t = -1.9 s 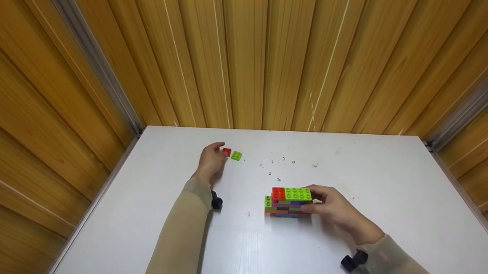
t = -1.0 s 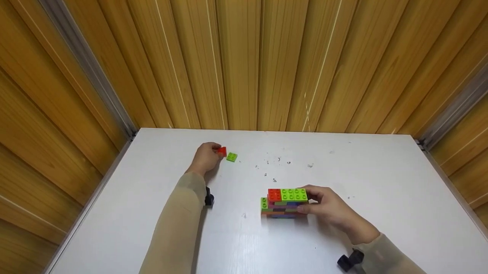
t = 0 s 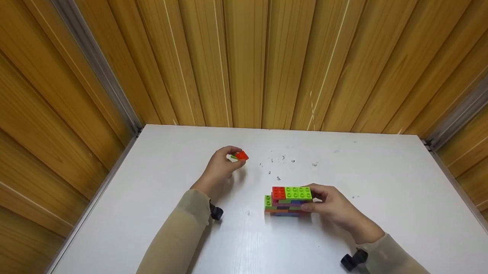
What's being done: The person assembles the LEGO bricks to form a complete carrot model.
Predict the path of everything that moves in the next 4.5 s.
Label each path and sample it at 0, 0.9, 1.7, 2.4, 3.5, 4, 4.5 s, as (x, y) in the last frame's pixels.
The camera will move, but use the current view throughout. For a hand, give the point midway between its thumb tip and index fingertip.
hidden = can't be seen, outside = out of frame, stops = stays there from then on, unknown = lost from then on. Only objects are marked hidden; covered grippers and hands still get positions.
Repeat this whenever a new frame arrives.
small red LEGO brick: (242, 156) (259, 172) (271, 190) stops
left hand: (248, 160) (264, 175) (278, 194) (280, 195) (283, 195) (282, 193) (255, 157)

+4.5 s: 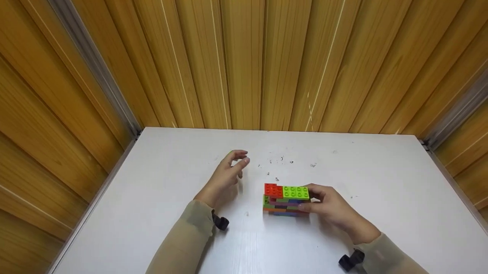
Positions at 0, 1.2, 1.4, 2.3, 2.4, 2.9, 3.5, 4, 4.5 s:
small lime green LEGO brick: hidden (235, 157) (235, 156) (258, 155) (262, 157) (286, 168) (305, 187) (309, 191) (309, 191)
left hand: (253, 158) (238, 160) (239, 160) (265, 159) (269, 160) (294, 173) (309, 192) (313, 195) (313, 195)

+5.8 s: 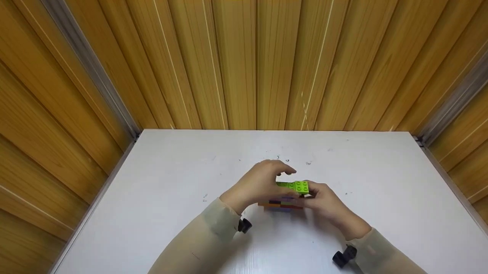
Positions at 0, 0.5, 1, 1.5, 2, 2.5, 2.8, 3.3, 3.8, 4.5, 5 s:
small red LEGO brick: hidden (264, 185) (265, 186) (266, 183) (265, 167) (266, 159) (267, 157) (267, 156) (267, 158) (266, 160) (266, 164)
small lime green LEGO brick: (302, 186) (302, 186) (303, 185) (303, 185) (300, 169) (300, 159) (300, 158) (299, 156) (298, 158) (296, 161) (295, 164)
multicolored LEGO carrot model: (283, 201) (282, 197) (282, 197) (282, 195) (282, 187) (283, 181) stops
left hand: (300, 187) (272, 188) (267, 202) (266, 201) (265, 192) (267, 186) stops
right hand: (294, 199) (295, 198) (303, 200) (303, 200) (306, 191) (307, 185) (307, 183) (307, 182) (307, 183) stops

